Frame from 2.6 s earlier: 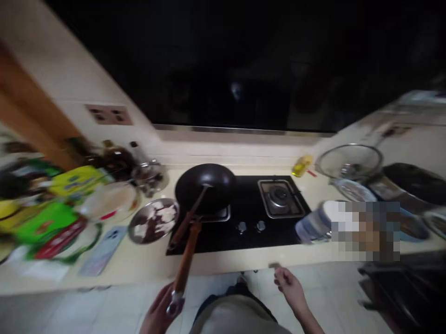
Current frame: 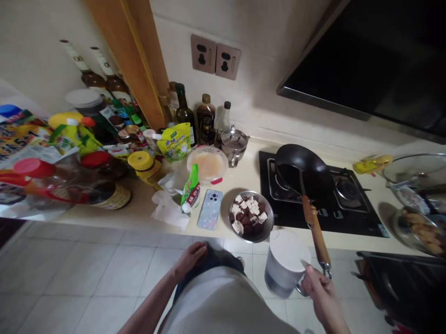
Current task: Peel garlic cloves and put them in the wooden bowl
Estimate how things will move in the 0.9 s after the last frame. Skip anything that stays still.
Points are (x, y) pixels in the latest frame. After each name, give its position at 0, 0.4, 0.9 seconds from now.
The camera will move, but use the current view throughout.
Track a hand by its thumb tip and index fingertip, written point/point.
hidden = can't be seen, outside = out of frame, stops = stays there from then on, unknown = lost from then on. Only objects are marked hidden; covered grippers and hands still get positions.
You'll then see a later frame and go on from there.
right hand: (305, 267)/(314, 289) (294, 257)/(306, 277) (290, 251)/(301, 269)

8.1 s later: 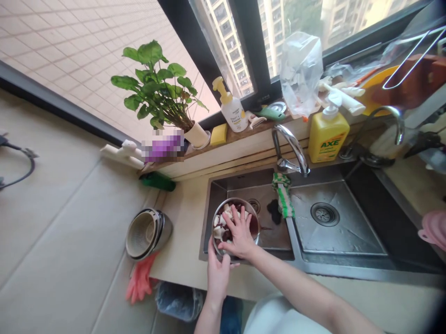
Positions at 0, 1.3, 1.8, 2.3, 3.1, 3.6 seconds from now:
steel bowl of tofu and blood curd cubes: (235, 228) (230, 233) (227, 235) (221, 240) stops
left hand: (230, 251)/(213, 235) (225, 256)/(205, 241) (223, 258)/(203, 245) (220, 265)/(198, 252) (220, 268)/(198, 254) (220, 269)/(198, 255)
right hand: (217, 248)/(223, 214) (209, 252)/(213, 217) (206, 255)/(209, 221) (200, 262)/(203, 228) stops

